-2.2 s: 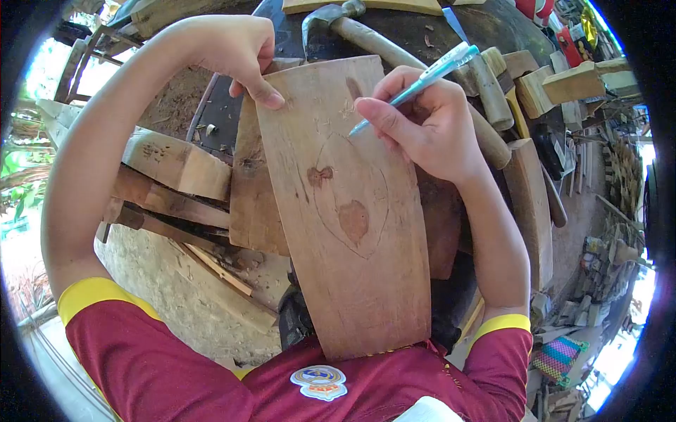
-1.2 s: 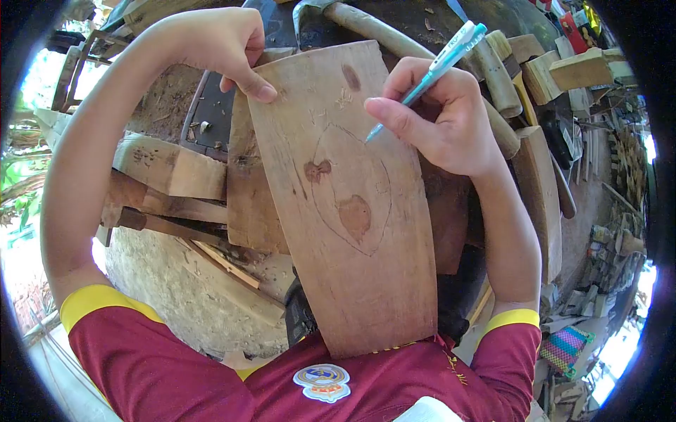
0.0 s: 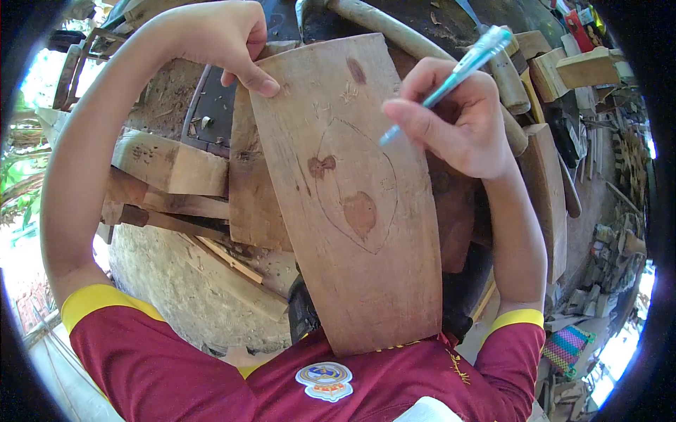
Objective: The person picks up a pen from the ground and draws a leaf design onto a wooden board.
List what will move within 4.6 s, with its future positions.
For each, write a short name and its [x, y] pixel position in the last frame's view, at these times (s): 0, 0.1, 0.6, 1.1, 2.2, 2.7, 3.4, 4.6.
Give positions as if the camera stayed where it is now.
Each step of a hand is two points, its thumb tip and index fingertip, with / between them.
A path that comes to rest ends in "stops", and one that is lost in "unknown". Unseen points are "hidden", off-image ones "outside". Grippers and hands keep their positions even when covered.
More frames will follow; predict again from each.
light blue pen: [446, 87] [438, 81] [424, 83] [433, 83] [474, 91] [528, 321] [459, 268] [452, 258]
wooden board with leaf drawing: [355, 198] [354, 198] [354, 197] [355, 197] [352, 202] [379, 277] [359, 230] [355, 217]
left hand: [260, 93]/[227, 70] [261, 94]/[227, 71] [273, 96]/[225, 79] [262, 94]/[228, 70] [262, 90]/[227, 68] [324, 259]/[274, 243] [354, 294]/[344, 261] [356, 301]/[345, 264]
right hand: [390, 114]/[407, 119] [383, 90]/[389, 92] [364, 103]/[373, 101] [378, 104]/[384, 102] [404, 84]/[378, 63] [519, 314]/[524, 284] [414, 264]/[416, 256] [407, 247]/[409, 244]

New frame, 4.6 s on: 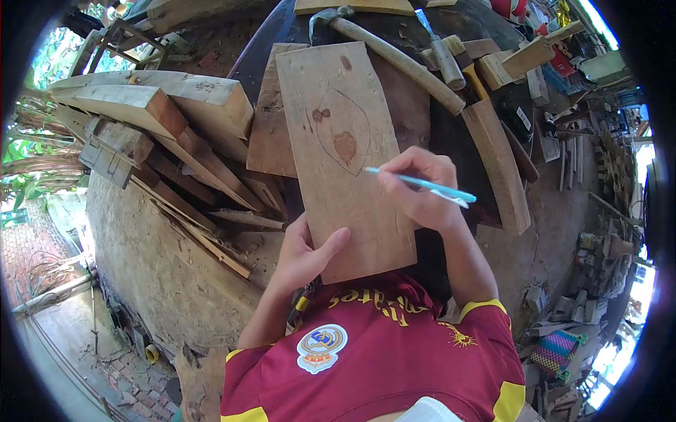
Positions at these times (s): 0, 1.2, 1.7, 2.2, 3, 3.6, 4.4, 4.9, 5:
light blue pen: [420, 183] [415, 185] [427, 172] [420, 187] [426, 174] [427, 171] [382, 178] stops
wooden board with leaf drawing: [346, 164] [337, 170] [337, 172] [336, 178] stops
left hand: [346, 232]/[338, 207] [319, 243]/[314, 217] [312, 245]/[310, 216] [300, 249]/[299, 220] [299, 249]/[298, 219] [301, 249]/[300, 218] stops
right hand: [385, 173]/[387, 174] [380, 172]/[384, 172] [388, 160]/[392, 161] [384, 179]/[390, 179] [388, 165]/[392, 166] [388, 161]/[392, 162] [349, 198]/[352, 195] stops

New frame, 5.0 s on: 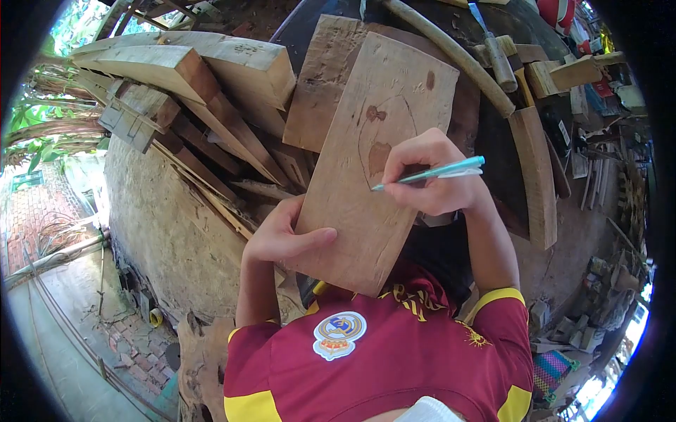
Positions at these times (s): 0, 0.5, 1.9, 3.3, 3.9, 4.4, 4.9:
light blue pen: [428, 174] [426, 168] [420, 152] [413, 136] [417, 131] [425, 123] [453, 80]
left hand: [333, 236]/[335, 204] [334, 235]/[337, 205] [335, 235]/[338, 206] [359, 256]/[364, 234] [361, 255]/[365, 232] [361, 255]/[364, 230] [322, 227]/[324, 201]
right hand: [390, 182]/[397, 180] [387, 172]/[392, 171] [379, 149]/[382, 147] [378, 134]/[375, 130] [386, 118]/[384, 117] [393, 107]/[389, 109] [410, 79]/[409, 83]

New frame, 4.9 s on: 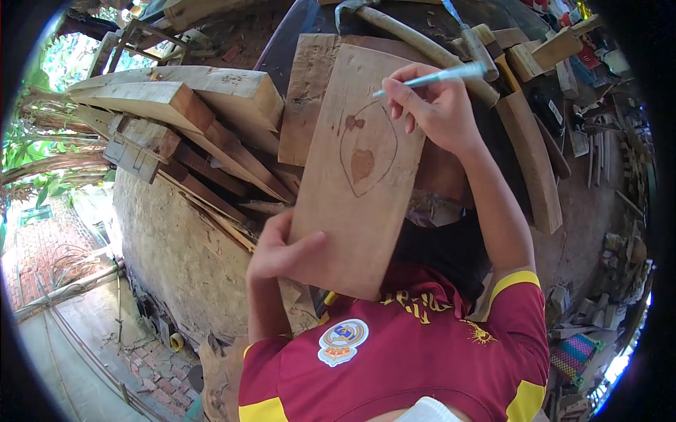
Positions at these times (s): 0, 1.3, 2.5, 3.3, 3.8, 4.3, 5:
light blue pen: [429, 79] [428, 74] [449, 88] [462, 169] [470, 162] [445, 159] [459, 164]
wooden board with leaf drawing: [361, 171] [356, 170] [353, 169] [380, 165] [384, 167] [383, 165] [380, 161]
left hand: [323, 238]/[324, 213] [314, 234]/[315, 210] [315, 230]/[315, 207] [379, 224]/[375, 208] [382, 210]/[379, 196] [385, 211]/[382, 196] [370, 202]/[370, 187]
right hand: [386, 86]/[387, 89] [390, 87]/[391, 93] [408, 97]/[404, 101] [436, 155]/[427, 137] [436, 154]/[428, 149] [404, 164]/[410, 166] [426, 155]/[421, 143]

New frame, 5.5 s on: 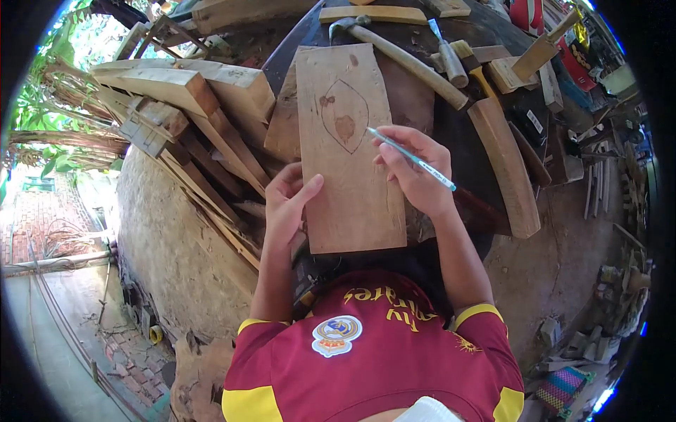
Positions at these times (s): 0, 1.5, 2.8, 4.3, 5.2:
light blue pen: [412, 157] [409, 180] [407, 199] [409, 205] [416, 241]
left hand: [320, 177]/[319, 168] [319, 164]/[316, 172] [320, 161]/[319, 179] stops
right hand: [384, 147]/[377, 140] [376, 174]/[375, 172] [368, 184]/[378, 191] [369, 212]/[381, 212] [380, 234]/[389, 235]

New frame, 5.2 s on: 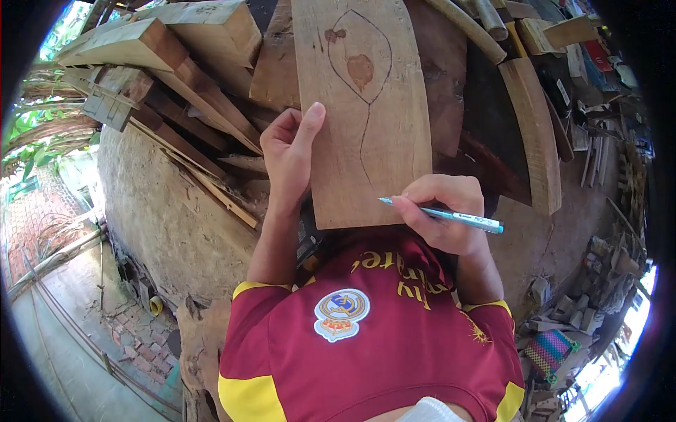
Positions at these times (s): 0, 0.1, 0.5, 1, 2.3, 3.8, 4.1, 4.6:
light blue pen: [440, 214] [441, 216] [441, 218] [439, 224] [438, 130] [463, 114] [425, 40] [402, 10]
right hand: [397, 203]/[408, 204] [396, 206]/[408, 206] [396, 211]/[409, 214] [393, 216]/[408, 222] [393, 115]/[395, 117] [421, 97]/[419, 97] [377, 36]/[380, 36] [357, 14]/[357, 21]

